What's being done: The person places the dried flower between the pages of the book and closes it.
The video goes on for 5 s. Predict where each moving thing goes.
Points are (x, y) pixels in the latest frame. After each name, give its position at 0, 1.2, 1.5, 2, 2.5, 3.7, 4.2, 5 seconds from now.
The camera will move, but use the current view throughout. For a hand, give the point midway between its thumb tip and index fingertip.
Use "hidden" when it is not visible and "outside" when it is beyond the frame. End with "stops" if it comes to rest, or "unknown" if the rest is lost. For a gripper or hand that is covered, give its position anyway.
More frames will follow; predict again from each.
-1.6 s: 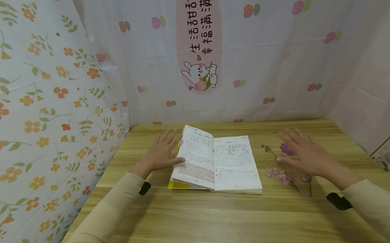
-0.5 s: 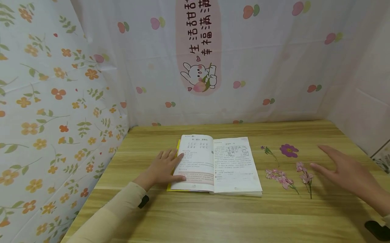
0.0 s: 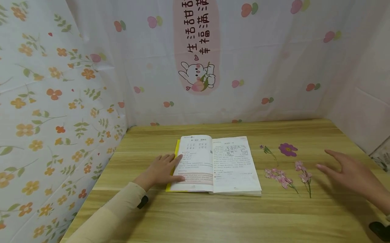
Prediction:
small pink dried blossom: hidden (322, 170) (323, 170) (322, 170) (322, 170) (288, 154) (258, 151) (225, 156)
right hand: (325, 158) (329, 168) (327, 167) (325, 169) (326, 170) (290, 154) (259, 149) (226, 157)

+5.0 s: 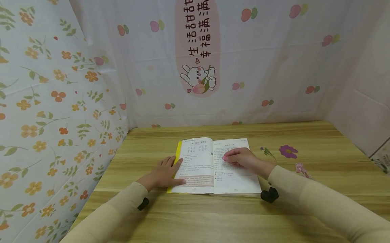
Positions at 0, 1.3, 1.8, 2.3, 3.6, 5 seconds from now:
small pink dried blossom: (225, 158) (219, 167) (219, 167) (219, 167) (219, 167) hidden
right hand: (226, 159) (231, 156) (240, 144) (241, 145) (248, 137) (215, 161)

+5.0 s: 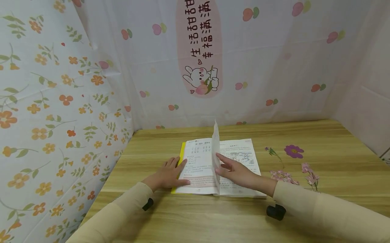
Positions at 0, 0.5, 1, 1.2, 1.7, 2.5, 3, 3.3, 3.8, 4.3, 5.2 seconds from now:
left hand: (190, 171) (189, 173) (186, 168) (184, 166) (188, 163) (192, 169) stops
right hand: (218, 161) (208, 174) (207, 183) (207, 184) (204, 186) (204, 187) (209, 178) (224, 170) (258, 160) (297, 160) (317, 173)

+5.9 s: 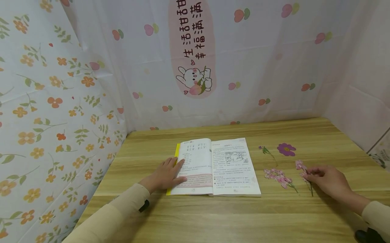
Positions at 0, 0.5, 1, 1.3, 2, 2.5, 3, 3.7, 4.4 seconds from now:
pink dried flower sprig with straight stem: (305, 175) (303, 173) (301, 172) (294, 170) (272, 158) (246, 154) (228, 156) (218, 159) (218, 162)
right hand: (310, 174) (312, 172) (308, 167) (301, 164) (280, 157) (254, 154) (234, 156) (222, 160) (224, 161)

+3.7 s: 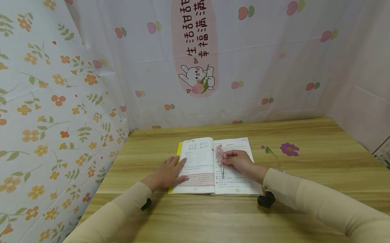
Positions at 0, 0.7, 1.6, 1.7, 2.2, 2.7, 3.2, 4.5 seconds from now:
right hand: (225, 159) (226, 160) (236, 142) (237, 142) (239, 144) (239, 144) (240, 141) (243, 139)

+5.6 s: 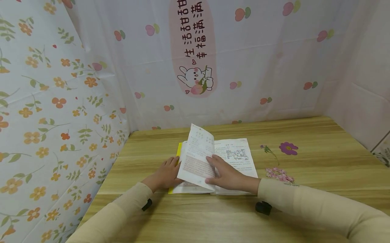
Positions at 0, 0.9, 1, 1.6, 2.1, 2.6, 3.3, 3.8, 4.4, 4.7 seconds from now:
right hand: (208, 169) (204, 181) (204, 181) (202, 183) (202, 184) (202, 182) (225, 163) (256, 143) (292, 135) (300, 138)

